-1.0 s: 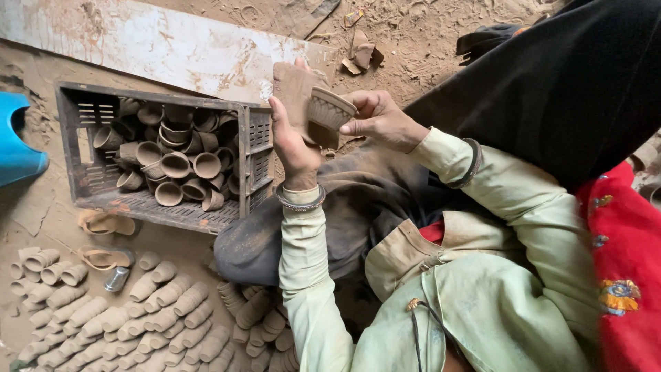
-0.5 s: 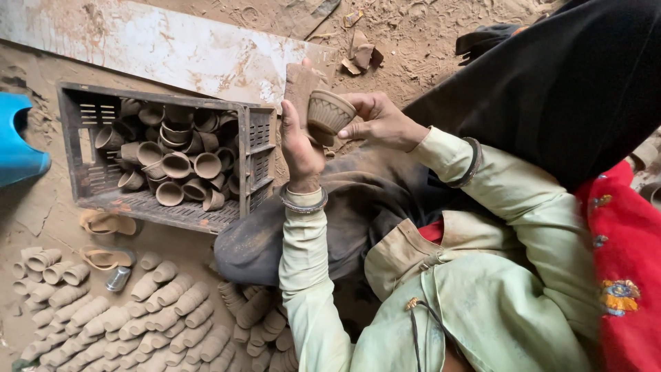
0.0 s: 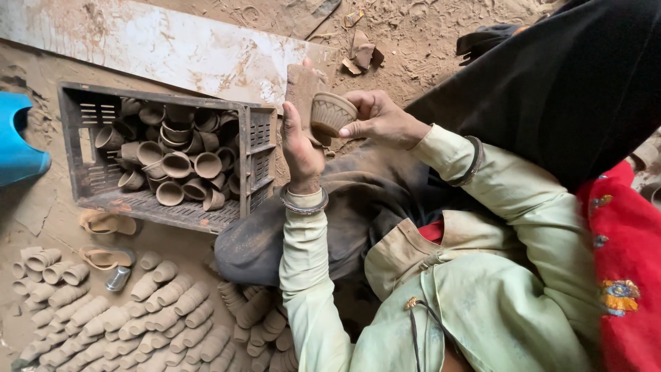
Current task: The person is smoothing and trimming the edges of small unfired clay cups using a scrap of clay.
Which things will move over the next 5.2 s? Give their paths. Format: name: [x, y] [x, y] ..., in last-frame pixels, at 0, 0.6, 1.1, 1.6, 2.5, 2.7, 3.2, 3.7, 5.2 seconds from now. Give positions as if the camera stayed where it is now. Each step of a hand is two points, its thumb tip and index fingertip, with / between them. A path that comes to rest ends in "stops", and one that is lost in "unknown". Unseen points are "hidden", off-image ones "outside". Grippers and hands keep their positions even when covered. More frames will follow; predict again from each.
small patterned clay cup: [332, 112] [331, 109] [331, 110] [336, 104] [330, 102] [335, 91] [339, 83] [340, 92] [340, 106]
flat brown smoothing scrap: [299, 91] [306, 92] [310, 93] [315, 87] [316, 77] [328, 77] hidden hidden [328, 88]
left hand: [279, 105]/[292, 67] [291, 101]/[306, 71] [310, 107]/[311, 82] [327, 110]/[317, 83] [292, 88]/[323, 73] [329, 92]/[328, 63] [338, 109]/[330, 72] [330, 104]/[331, 73] [320, 94]/[337, 82]
right hand: [342, 136]/[327, 111] [343, 131]/[331, 109] [341, 135]/[327, 110] [344, 126]/[337, 108] [341, 132]/[331, 112] [334, 117]/[335, 106] [331, 112]/[334, 103] [338, 116]/[341, 111] [341, 136]/[331, 111]

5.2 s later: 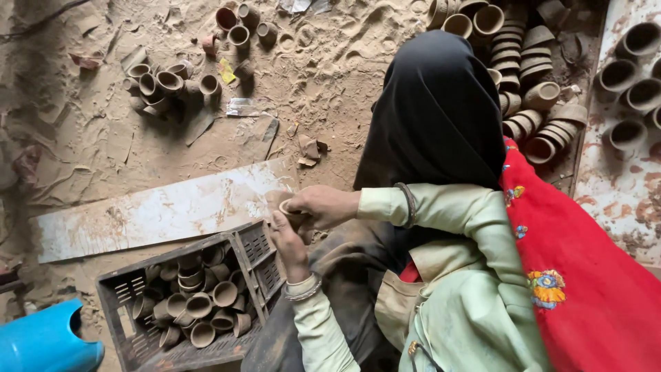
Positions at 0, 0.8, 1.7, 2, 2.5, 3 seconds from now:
small patterned clay cup: [293, 210] [289, 216] [292, 204] [287, 230] [283, 226] [291, 213]
flat brown smoothing scrap: [279, 202] [278, 199] [276, 206] [278, 209] [312, 235] [277, 194]
left hand: [272, 210]/[286, 192] [262, 222]/[283, 199] [288, 216]/[277, 200] [255, 224]/[278, 196] [259, 220]/[283, 197] [262, 214]/[283, 192]
right hand: [305, 231]/[288, 217] [300, 230]/[296, 228] [298, 224]/[294, 215] [299, 243]/[297, 242] [302, 240]/[289, 235] [301, 222]/[299, 224]

